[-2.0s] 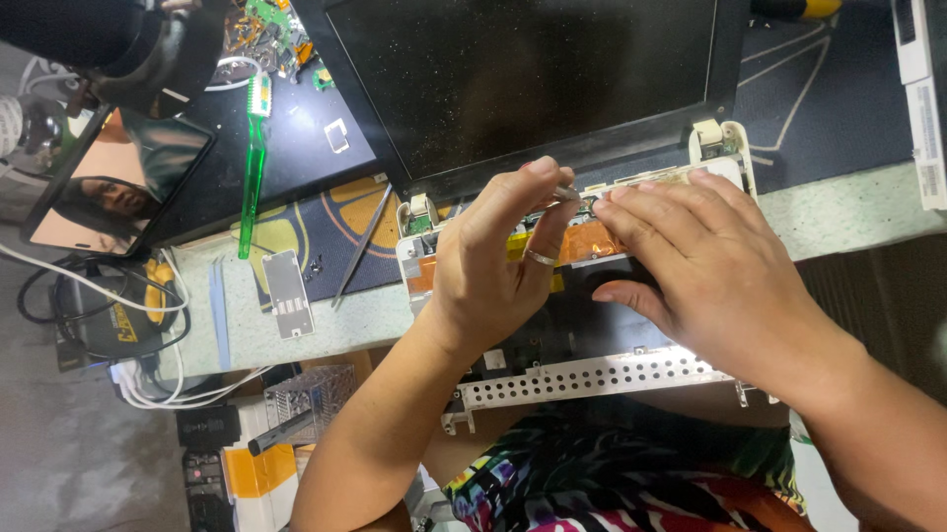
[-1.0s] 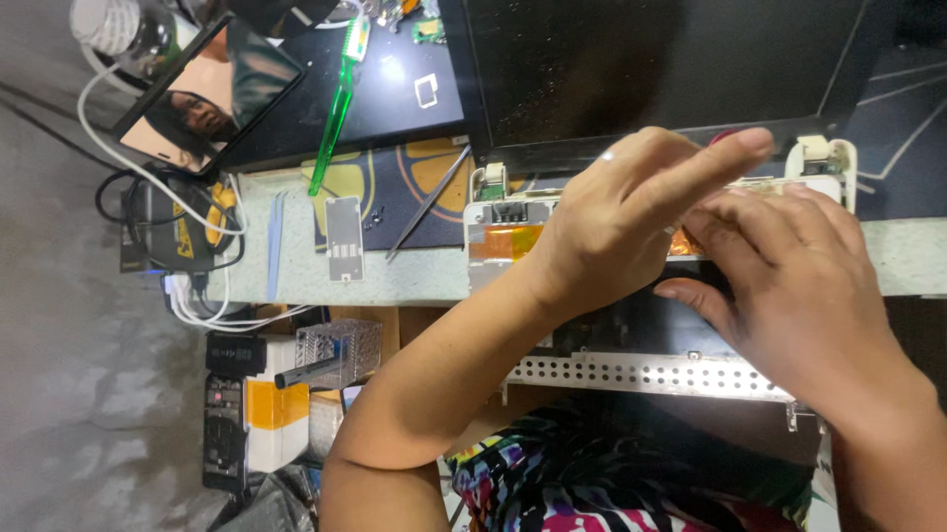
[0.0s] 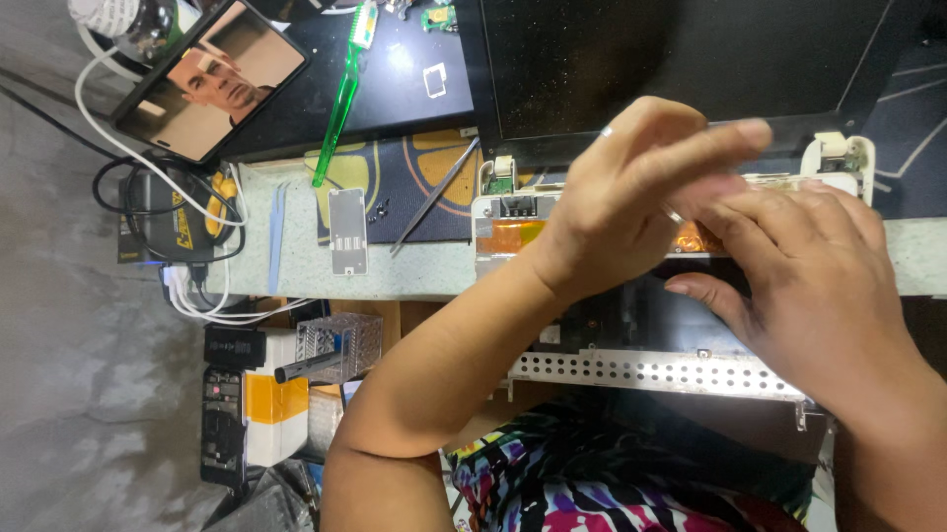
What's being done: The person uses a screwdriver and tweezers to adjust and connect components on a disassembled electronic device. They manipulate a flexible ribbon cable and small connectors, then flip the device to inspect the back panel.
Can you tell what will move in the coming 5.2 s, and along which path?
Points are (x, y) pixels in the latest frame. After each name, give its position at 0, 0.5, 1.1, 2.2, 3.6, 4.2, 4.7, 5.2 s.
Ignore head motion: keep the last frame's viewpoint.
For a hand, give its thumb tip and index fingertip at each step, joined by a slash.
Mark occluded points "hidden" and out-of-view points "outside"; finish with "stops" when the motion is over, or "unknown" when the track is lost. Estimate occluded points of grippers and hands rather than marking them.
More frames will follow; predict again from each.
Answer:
red-capped metal screwdriver: hidden hidden hidden (695, 161) hidden (868, 162) (711, 266) (631, 264)
left hand: (726, 182)/(744, 126) (711, 186)/(752, 139) (732, 199)/(767, 134) (713, 179)/(715, 117) (463, 251)/(458, 249) (304, 235)/(293, 224) (290, 240)/(275, 223) (285, 265)/(267, 246)
right hand: (681, 300)/(704, 204) (678, 296)/(705, 204) (678, 297)/(712, 213) (684, 290)/(704, 208) (868, 188)/(841, 208) (839, 186)/(854, 189) (740, 267)/(713, 229) (705, 288)/(657, 231)

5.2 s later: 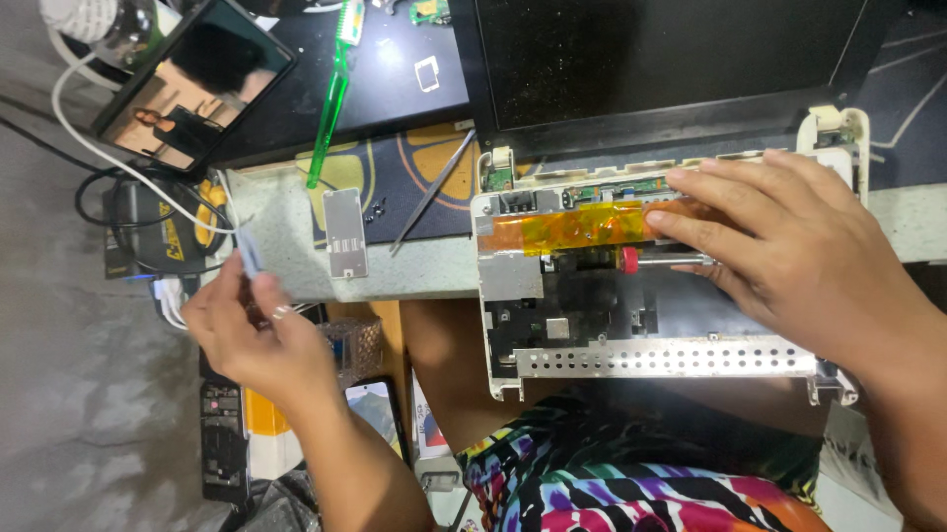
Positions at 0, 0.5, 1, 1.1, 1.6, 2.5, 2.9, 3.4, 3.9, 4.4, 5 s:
light blue curved tweezers: (249, 259) (514, 226) (527, 185) (536, 188) (543, 189) (548, 197) (549, 199) (548, 201) (557, 189) stops
left hand: (271, 272)/(251, 254) (491, 257)/(525, 219) (506, 268)/(546, 190) (513, 273)/(556, 196) (520, 282)/(559, 206) (531, 281)/(567, 207) (538, 275)/(566, 206) (537, 273)/(564, 203) (542, 268)/(573, 196) (545, 267)/(568, 200) (545, 260)/(567, 198)
right hand: (705, 273)/(656, 218) (706, 273)/(647, 219) (673, 269)/(627, 216) (671, 263)/(627, 213) stops

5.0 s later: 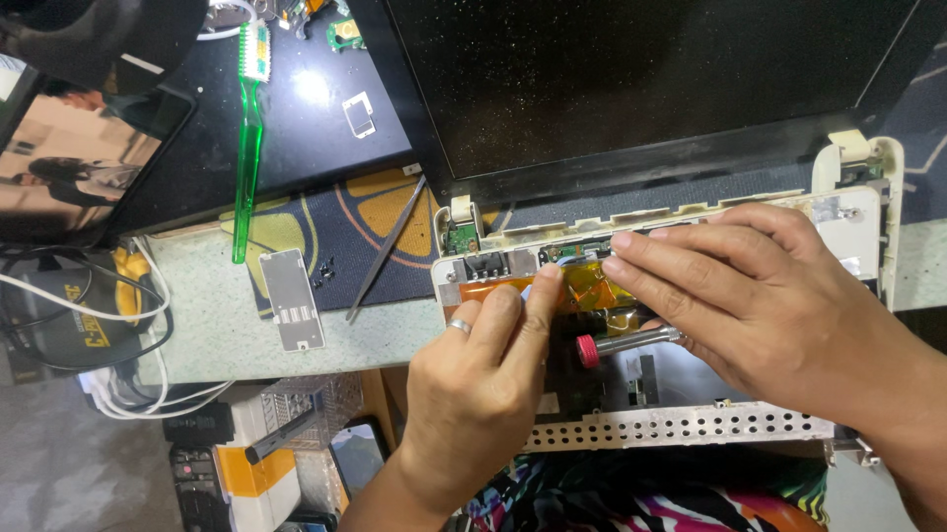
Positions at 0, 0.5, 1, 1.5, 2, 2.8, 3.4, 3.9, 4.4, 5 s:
light blue curved tweezers: (527, 294) (526, 284) (531, 292) (529, 284) (532, 273) (537, 265) (536, 264) (534, 264) (540, 281) (576, 268)
left hand: (529, 329)/(549, 260) (523, 331)/(544, 258) (528, 340)/(551, 265) (518, 335)/(550, 262) (518, 328)/(546, 262) (522, 323)/(546, 257) (523, 316)/(542, 264) (520, 318)/(547, 246) (544, 339)/(549, 259) (551, 329)/(560, 265)

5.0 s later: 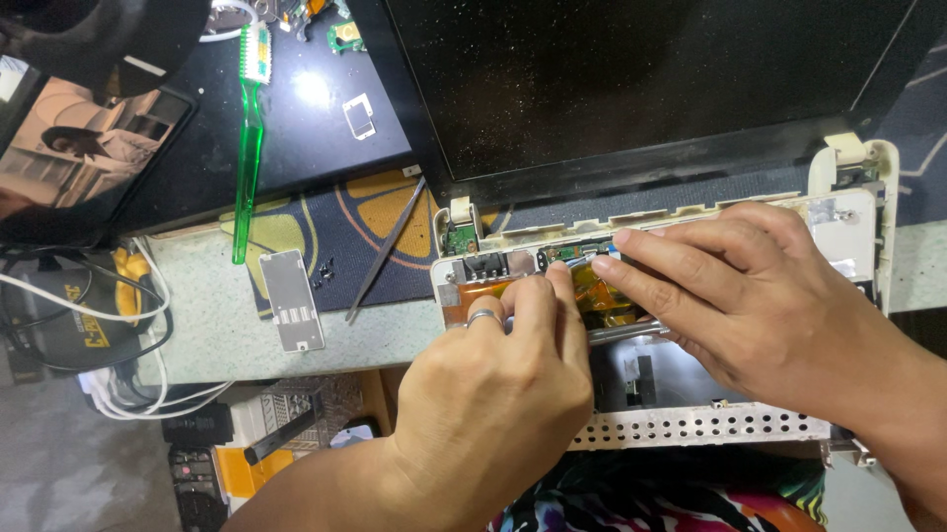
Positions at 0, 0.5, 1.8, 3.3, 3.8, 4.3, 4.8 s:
light blue curved tweezers: (570, 267) hidden (495, 310) (530, 287) (526, 287) (525, 286) (549, 271)
left hand: (545, 329)/(553, 264) (541, 309)/(524, 303) (548, 304)/(542, 258) (532, 312)/(535, 276) (536, 322)/(531, 275) (544, 318)/(534, 274) (535, 312)/(534, 268)

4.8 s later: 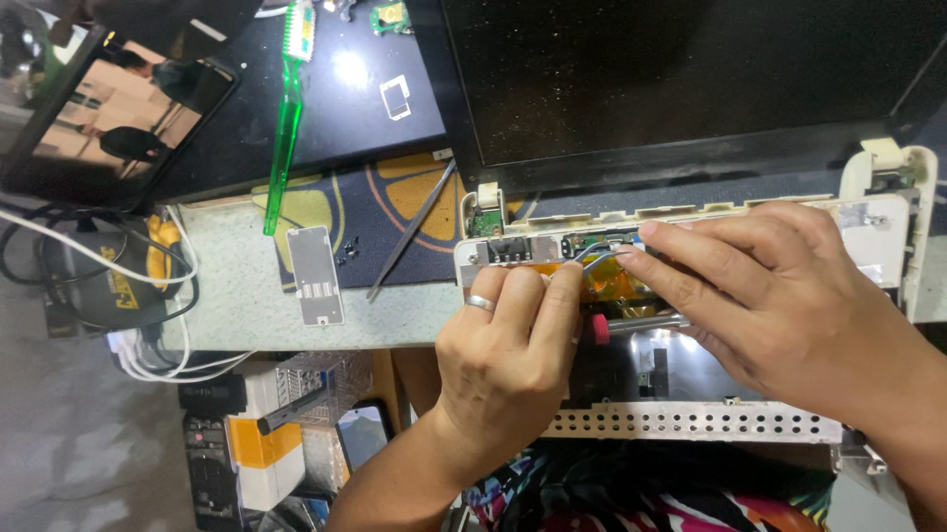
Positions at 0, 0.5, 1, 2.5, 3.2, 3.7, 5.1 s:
light blue curved tweezers: (582, 262) (560, 272) (569, 268) (551, 274) stops
left hand: (564, 301)/(568, 257) (536, 317)/(547, 273) (545, 307)/(555, 262) (536, 294)/(581, 266) (538, 286)/(581, 257) (534, 286)/(579, 258) (536, 289)/(578, 265)

